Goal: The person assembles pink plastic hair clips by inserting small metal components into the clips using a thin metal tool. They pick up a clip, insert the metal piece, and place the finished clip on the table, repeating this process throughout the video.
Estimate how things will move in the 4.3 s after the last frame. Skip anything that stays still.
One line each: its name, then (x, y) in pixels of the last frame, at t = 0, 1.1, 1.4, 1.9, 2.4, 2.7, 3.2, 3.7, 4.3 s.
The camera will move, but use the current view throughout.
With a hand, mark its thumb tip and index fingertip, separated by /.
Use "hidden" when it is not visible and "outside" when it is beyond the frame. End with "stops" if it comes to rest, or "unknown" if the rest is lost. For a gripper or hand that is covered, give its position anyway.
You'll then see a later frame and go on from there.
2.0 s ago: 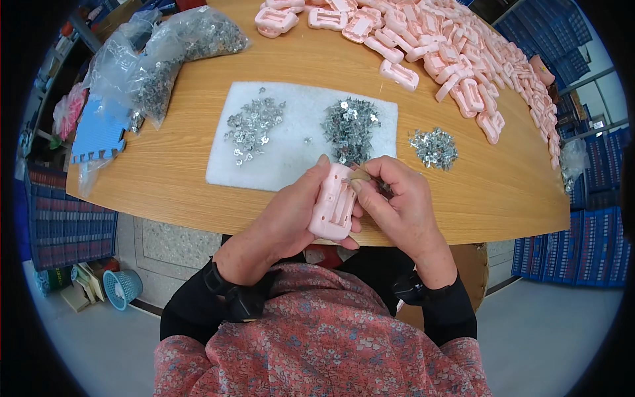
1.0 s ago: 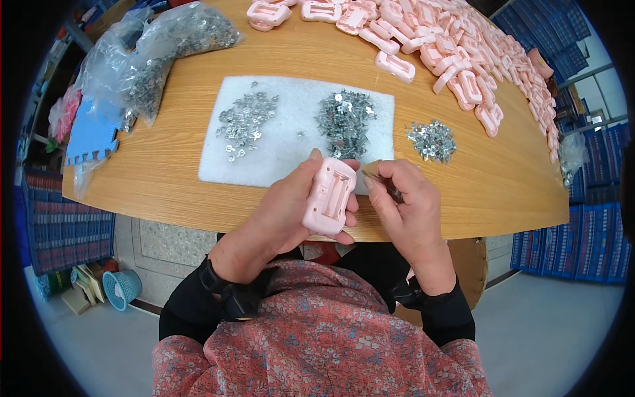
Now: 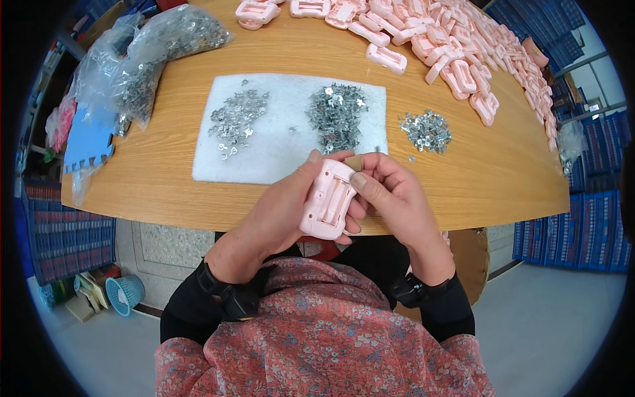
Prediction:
pink plastic shell: (328, 199) (301, 198) (300, 199) (309, 191) (336, 188) (240, 180) (219, 182) (220, 184) (226, 181)
thin metal tool: (377, 161) (363, 174) (361, 174) (389, 190) (398, 174) (354, 189) (327, 151) (327, 165) (320, 135)
left hand: (312, 152)/(354, 164) (304, 171)/(336, 177) (303, 174)/(336, 183) (312, 169)/(340, 166) (315, 206)/(327, 149) (239, 169)/(265, 132) (227, 169)/(248, 148) (230, 171)/(250, 150) (236, 164)/(259, 147)
right hand: (355, 180)/(347, 174) (335, 189)/(335, 170) (331, 192)/(335, 175) (351, 194)/(361, 171) (363, 195)/(364, 159) (323, 184)/(331, 163) (334, 154)/(332, 144) (340, 168)/(338, 161) (322, 144)/(325, 139)

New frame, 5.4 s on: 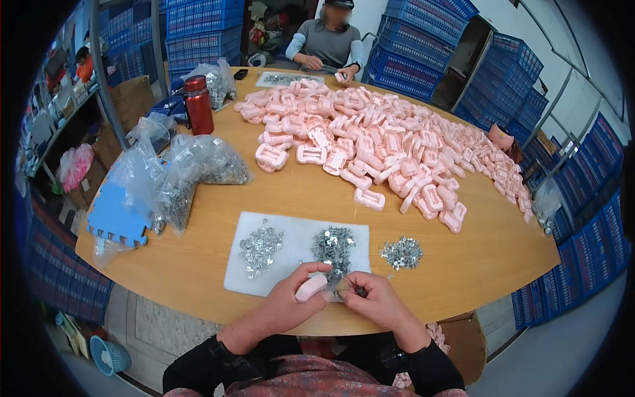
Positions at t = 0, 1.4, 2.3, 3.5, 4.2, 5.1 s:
pink plastic shell: (312, 288) (318, 234) (315, 231) (324, 245) (344, 285) (316, 300)
thin metal tool: (353, 290) (365, 223) (370, 223) hidden (376, 261) (362, 284)
small metal piece: (335, 295) (352, 220) (348, 223) (342, 225) hidden (334, 291)
left hand: (326, 296)/(331, 271) (303, 208)/(335, 216) (306, 209)/(333, 212) (315, 218)/(335, 224) (341, 274)/(349, 255) (317, 281)/(344, 289)
right hand: (342, 297)/(344, 295) (354, 225)/(356, 220) (348, 230)/(348, 225) (343, 229)/(345, 222) (354, 268)/(356, 259) (337, 294)/(341, 283)

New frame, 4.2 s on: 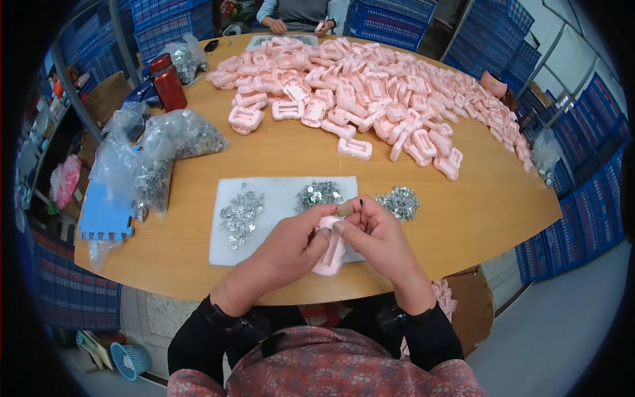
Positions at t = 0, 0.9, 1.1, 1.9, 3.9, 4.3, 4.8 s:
pink plastic shell: (329, 246) (301, 266) (301, 270) (329, 255) (318, 255) (316, 251) (308, 257)
thin metal tool: (362, 215) (350, 242) (352, 240) (345, 281) (368, 250) (362, 248) (372, 234)
small metal piece: hidden (320, 253) (319, 257) hidden (342, 258) (339, 259) (349, 245)
left hand: (325, 234)/(333, 211) (299, 245)/(330, 250) (298, 249)/(326, 256) (318, 248)/(330, 235) (329, 251)/(333, 227) (334, 260)/(331, 227) (293, 231)/(326, 225)
right hand: (338, 226)/(340, 215) (323, 257)/(327, 244) (324, 258)/(328, 250) (333, 276)/(345, 257) (351, 262)/(357, 259) (345, 262)/(347, 261) (355, 252)/(355, 253)

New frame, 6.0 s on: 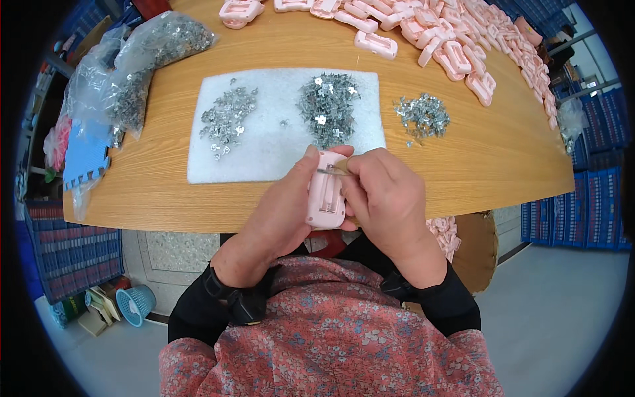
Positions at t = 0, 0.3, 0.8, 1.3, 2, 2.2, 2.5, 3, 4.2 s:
pink plastic shell: (327, 190) (325, 188) (339, 199) (304, 181) (305, 183) (321, 193) (354, 199) (400, 229) hidden
thin metal tool: (337, 173) (383, 178) (377, 168) (381, 187) (387, 180) (380, 167) (415, 175) (444, 220) hidden
small metal piece: (329, 169) (330, 167) hidden hidden (325, 169) (342, 181) hidden hidden hidden
left hand: (310, 148)/(352, 152) (307, 147)/(343, 149) (330, 186)/(342, 161) (311, 151)/(338, 153) (309, 149)/(353, 148) (327, 156)/(369, 162) (339, 169)/(374, 187) (386, 218)/(399, 211) (258, 12)/outside
right hand: (349, 176)/(352, 167) (355, 173)/(358, 158) (351, 182)/(352, 175) (353, 179)/(350, 159) (364, 180)/(367, 166) (358, 178)/(354, 176) (388, 186)/(381, 180) (425, 223)/(414, 209) (436, 157)/(436, 156)

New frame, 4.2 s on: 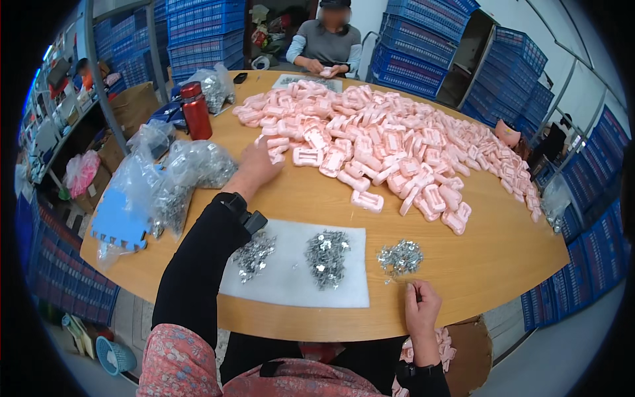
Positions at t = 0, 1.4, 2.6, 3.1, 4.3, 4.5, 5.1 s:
thin metal tool: hidden (375, 276) (366, 197) (362, 232) (356, 258) (370, 253) (362, 247)
pink plastic shell: (272, 154) (345, 272) (242, 202) (232, 196) (308, 240) (311, 237) (320, 245)
pink plastic shell: (367, 200) (367, 200) (359, 203) (345, 210) stops
left hand: (281, 160)/(267, 137) (357, 265)/(370, 248) (223, 181)/(253, 173) (213, 179)/(244, 167) (323, 246)/(330, 228) (326, 249)/(332, 229) (329, 260)/(335, 236)
right hand: (410, 287)/(411, 286) (351, 287)/(346, 277) (366, 211)/(366, 193) (357, 244)/(359, 235) (354, 261)/(359, 259) (353, 260)/(357, 260) (348, 254)/(350, 257)

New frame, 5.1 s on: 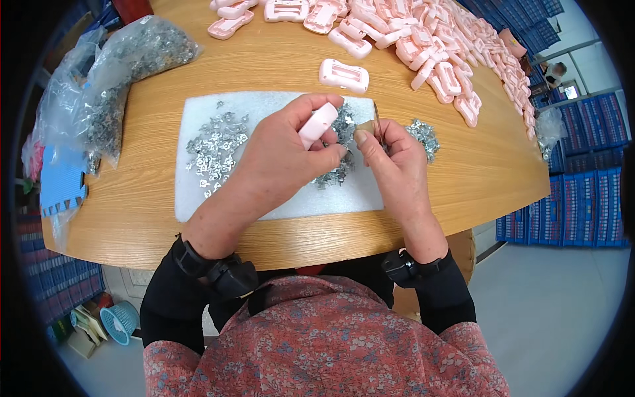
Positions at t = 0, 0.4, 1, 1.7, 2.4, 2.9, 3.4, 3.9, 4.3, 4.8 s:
thin metal tool: (379, 127) (357, 141) (378, 132) (380, 132) (381, 140) (381, 133) (383, 126) (375, 160) (379, 155) (382, 149)
pink plastic shell: (317, 125) (324, 132) (314, 123) (316, 127) (321, 127) (318, 123) (321, 130) (319, 131) (325, 141) (333, 146)
small metal piece: hidden hidden (346, 149) (348, 154) (353, 151) (351, 149) (350, 151) (350, 151) (348, 151) (355, 165)
left hand: (334, 148)/(340, 110) (330, 149)/(336, 111) (339, 145)/(343, 110) (345, 148)/(350, 117) (344, 153)/(352, 115) (344, 148)/(350, 111) (344, 155)/(354, 116) (345, 152)/(351, 123) (343, 163)/(357, 122) (352, 172)/(365, 129)
right hand: (359, 138)/(360, 142) (349, 147)/(358, 141) (355, 150)/(354, 156) (360, 148)/(357, 155) (363, 146)/(368, 149) (360, 151)/(361, 150) (359, 144)/(357, 153) (357, 157)/(365, 150) (356, 160)/(356, 149) (359, 174)/(364, 167)

